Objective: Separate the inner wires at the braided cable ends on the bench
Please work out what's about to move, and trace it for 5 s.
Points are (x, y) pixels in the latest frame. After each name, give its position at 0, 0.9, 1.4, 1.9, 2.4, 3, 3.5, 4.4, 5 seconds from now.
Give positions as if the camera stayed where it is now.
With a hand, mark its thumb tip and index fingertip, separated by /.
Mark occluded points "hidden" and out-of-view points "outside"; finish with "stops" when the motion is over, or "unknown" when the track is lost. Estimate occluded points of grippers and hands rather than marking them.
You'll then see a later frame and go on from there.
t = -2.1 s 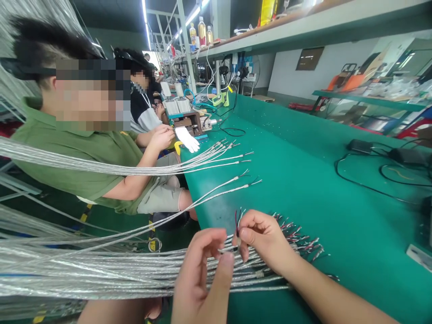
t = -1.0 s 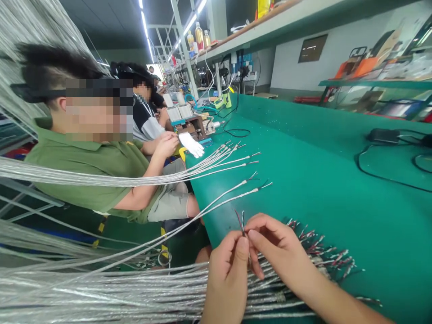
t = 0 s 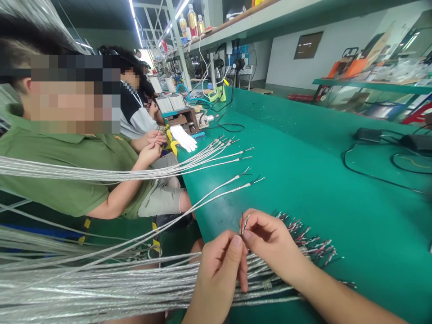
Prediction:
left hand: (240, 236)/(244, 263) (240, 235)/(243, 260) (250, 238)/(249, 264) (245, 237)/(244, 264) (244, 238)/(243, 264) (246, 237)/(248, 262) (237, 237)/(240, 257) (241, 234)/(242, 254) (240, 236)/(240, 256)
right hand: (242, 233)/(247, 238) (241, 233)/(247, 239) (246, 231)/(252, 233) (243, 233)/(251, 241) (243, 235)/(252, 243) (244, 237)/(249, 238) (241, 234)/(249, 240) (244, 239)/(250, 238) (246, 243)/(249, 240)

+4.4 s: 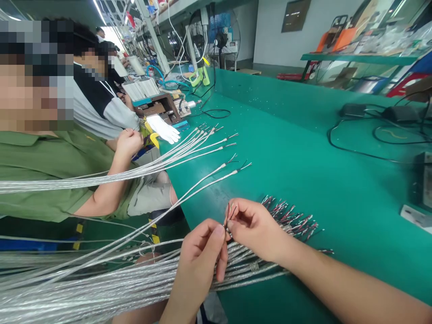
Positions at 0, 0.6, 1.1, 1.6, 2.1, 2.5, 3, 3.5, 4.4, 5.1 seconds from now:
braided silver cable with exposed inner wires: (225, 225) (226, 231) (230, 224) (224, 229) (224, 225) (230, 224) (223, 221) (213, 240) (218, 252) (216, 254)
left hand: (224, 224)/(227, 243) (223, 225)/(225, 244) (227, 223)/(229, 240) (221, 224)/(224, 244) (218, 225)/(222, 240) (222, 225)/(227, 241) (225, 224)/(221, 225) (208, 251)/(216, 251) (211, 256)/(214, 265) (210, 247)/(213, 254)
right hand: (228, 228)/(233, 226) (229, 232)/(232, 229) (234, 223)/(234, 218) (241, 199)/(244, 202) (223, 225)/(231, 226) (230, 226)/(230, 221) (223, 219)/(230, 224) (217, 240)/(223, 245) (222, 249)/(224, 251) (223, 250)/(223, 251)

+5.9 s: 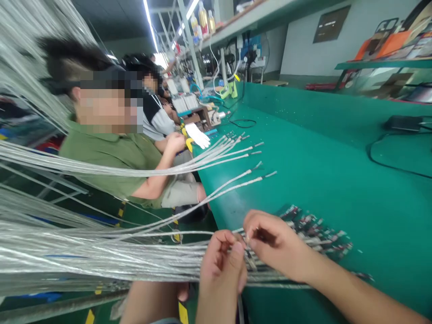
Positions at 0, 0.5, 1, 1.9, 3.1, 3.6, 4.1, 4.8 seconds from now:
braided silver cable with exposed inner wires: (246, 245) (248, 247) (252, 250) (250, 251) (260, 219) (260, 219) (261, 216) (259, 215)

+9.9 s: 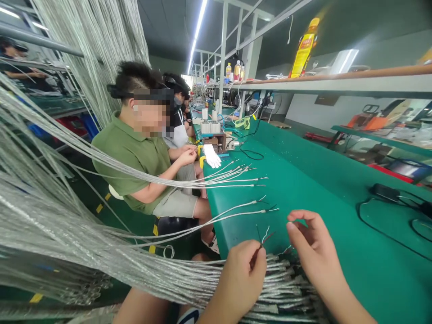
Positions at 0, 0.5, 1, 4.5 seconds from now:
left hand: (262, 249)/(258, 267) (263, 252)/(259, 268) (260, 253)/(260, 266) (262, 254)/(265, 259)
right hand: (290, 222)/(291, 216) (273, 232)/(274, 240) (270, 248)/(270, 252) (277, 232)/(267, 239)

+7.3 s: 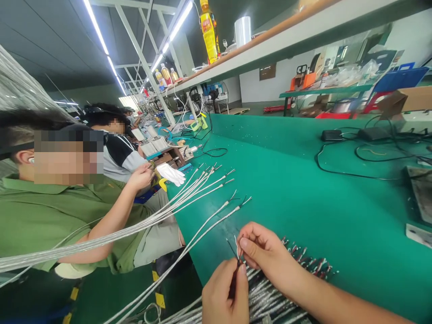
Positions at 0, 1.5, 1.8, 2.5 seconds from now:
right hand: (240, 241)/(242, 250) (241, 246)/(241, 248) (236, 248)/(243, 251) (249, 228)/(247, 243)

